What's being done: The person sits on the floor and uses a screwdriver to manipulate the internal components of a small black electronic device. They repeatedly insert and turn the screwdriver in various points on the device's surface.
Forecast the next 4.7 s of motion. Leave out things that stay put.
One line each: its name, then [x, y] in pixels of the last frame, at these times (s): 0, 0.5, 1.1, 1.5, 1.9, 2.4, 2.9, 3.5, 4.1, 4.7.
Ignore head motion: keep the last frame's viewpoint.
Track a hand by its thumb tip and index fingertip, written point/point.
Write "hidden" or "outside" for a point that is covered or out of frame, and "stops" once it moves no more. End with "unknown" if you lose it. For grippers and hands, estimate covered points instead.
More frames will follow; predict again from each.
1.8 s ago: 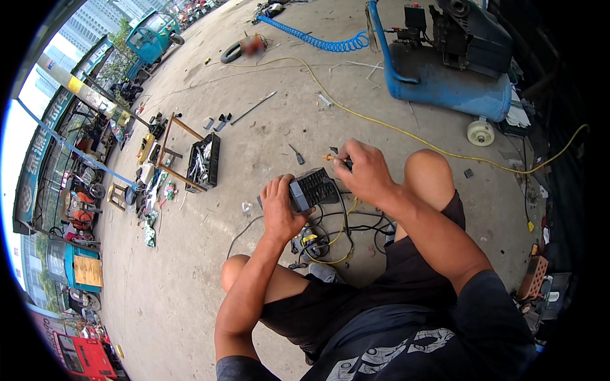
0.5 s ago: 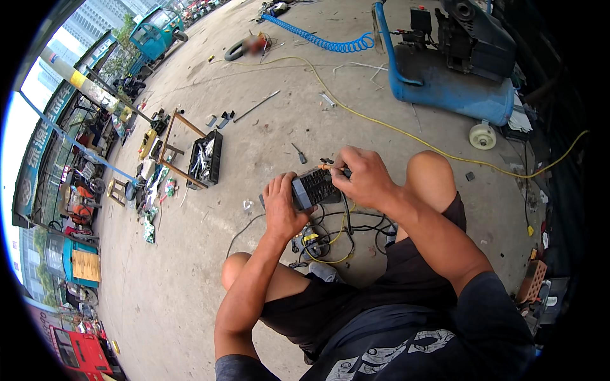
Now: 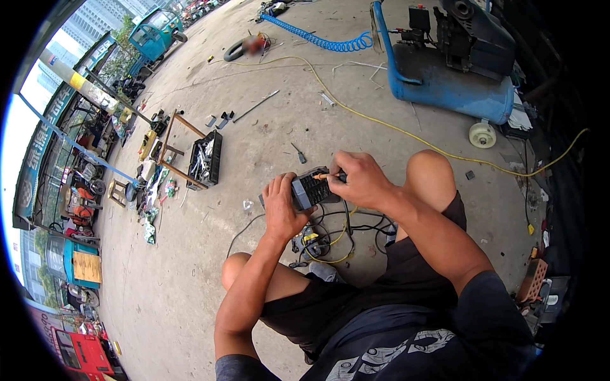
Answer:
black-handled screwdriver-like tool with orange tip: [334, 176] [336, 176] [342, 161] [346, 149] [353, 162] [338, 172] [334, 178] [336, 176] [332, 180] [331, 182]
right hand: [330, 177]/[337, 169] [333, 175]/[340, 167] [340, 161]/[350, 156] [345, 153]/[353, 148] [349, 163]/[355, 160] [337, 172]/[343, 165] [333, 178]/[338, 171] [334, 176]/[341, 169] [331, 180]/[336, 175] [330, 183]/[334, 178]

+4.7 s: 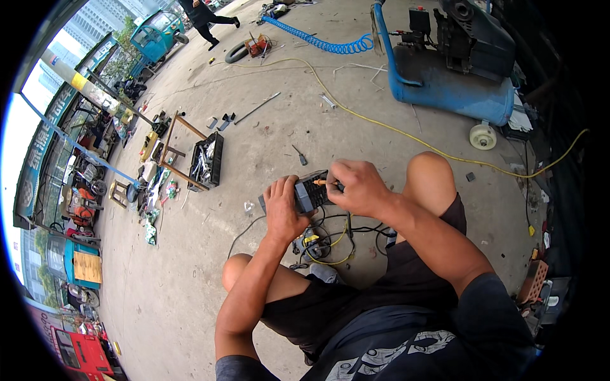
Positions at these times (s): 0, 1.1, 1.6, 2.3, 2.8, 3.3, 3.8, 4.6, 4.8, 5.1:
black-handled screwdriver-like tool with orange tip: [332, 184] [345, 158] [344, 158] [330, 184] [331, 179] [329, 187] [325, 184] [346, 167] stops
right hand: [331, 185]/[334, 180] [341, 161]/[350, 157] [341, 164]/[350, 159] [328, 185]/[334, 179] [330, 179]/[337, 174] [327, 188]/[333, 183] [325, 188]/[331, 184] [342, 168]/[348, 165] stops

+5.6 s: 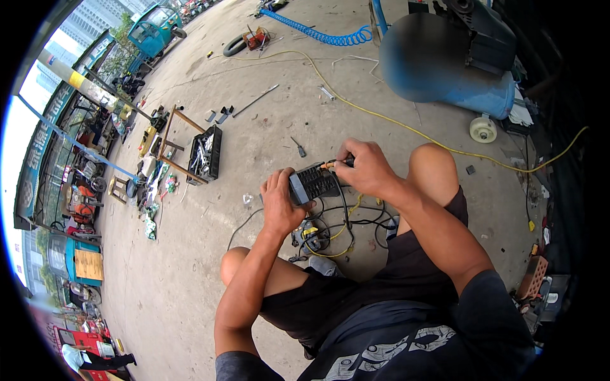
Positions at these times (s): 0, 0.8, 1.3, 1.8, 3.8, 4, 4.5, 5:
black-handled screwdriver-like tool with orange tip: [339, 163] [356, 152] [350, 156] [339, 169] [325, 184] [335, 173] [325, 186] [329, 177]
right hand: [339, 164]/[345, 158] [351, 152]/[357, 148] [349, 157]/[353, 153] [340, 170]/[346, 165] [327, 183]/[332, 180] [332, 173]/[339, 170] [324, 187]/[331, 182] [329, 180]/[334, 175]

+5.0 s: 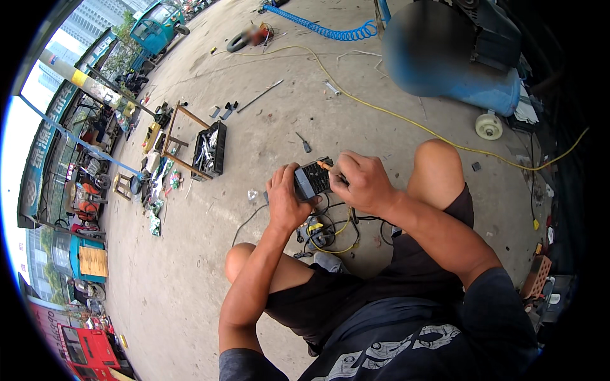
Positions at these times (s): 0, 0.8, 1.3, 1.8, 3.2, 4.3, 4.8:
right hand: [334, 175]/[340, 171] [339, 170]/[347, 165] [332, 178]/[340, 172] [336, 170]/[344, 166] [329, 181]/[335, 175] [332, 176]/[339, 169] [341, 165]/[349, 161]

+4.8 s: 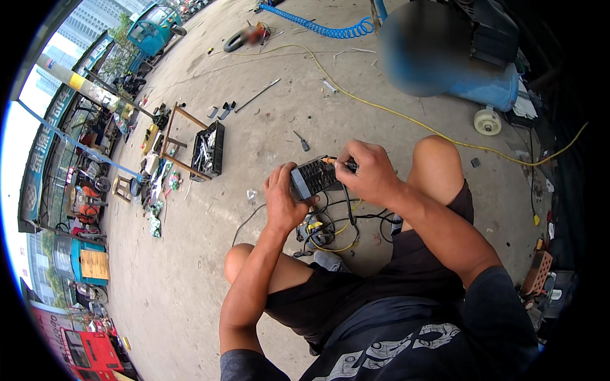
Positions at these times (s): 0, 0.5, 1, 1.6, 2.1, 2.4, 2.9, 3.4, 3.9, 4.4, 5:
black-handled screwdriver-like tool with orange tip: [342, 164] [353, 151] [355, 150] [354, 152] [342, 167] [342, 168] [340, 172] [339, 173] [337, 171] [338, 174] [344, 164]
right hand: [339, 163]/[347, 158] [346, 154]/[355, 152] [347, 154]/[355, 150] [348, 152]/[356, 150] [341, 168]/[344, 161] [339, 171]/[342, 163] [337, 173]/[342, 167] [337, 174]/[342, 167] [336, 172]/[343, 166] [334, 175]/[341, 169] [340, 164]/[348, 159]

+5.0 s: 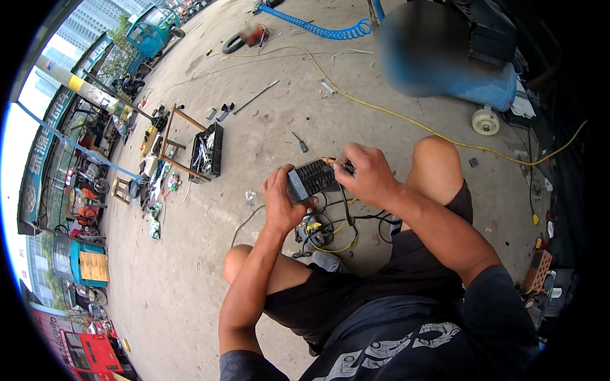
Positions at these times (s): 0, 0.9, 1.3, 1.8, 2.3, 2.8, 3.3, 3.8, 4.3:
black-handled screwdriver-like tool with orange tip: [341, 165] [350, 143] [348, 166] [347, 158] [337, 179] [333, 187] [329, 191] [333, 180] [350, 166]
right hand: [338, 165]/[345, 160] [347, 147]/[354, 144] [344, 170]/[348, 164] [348, 158]/[350, 153] [337, 181]/[341, 175] [333, 188]/[336, 181] [328, 194]/[335, 188] [333, 183]/[339, 176] [346, 166]/[351, 162]

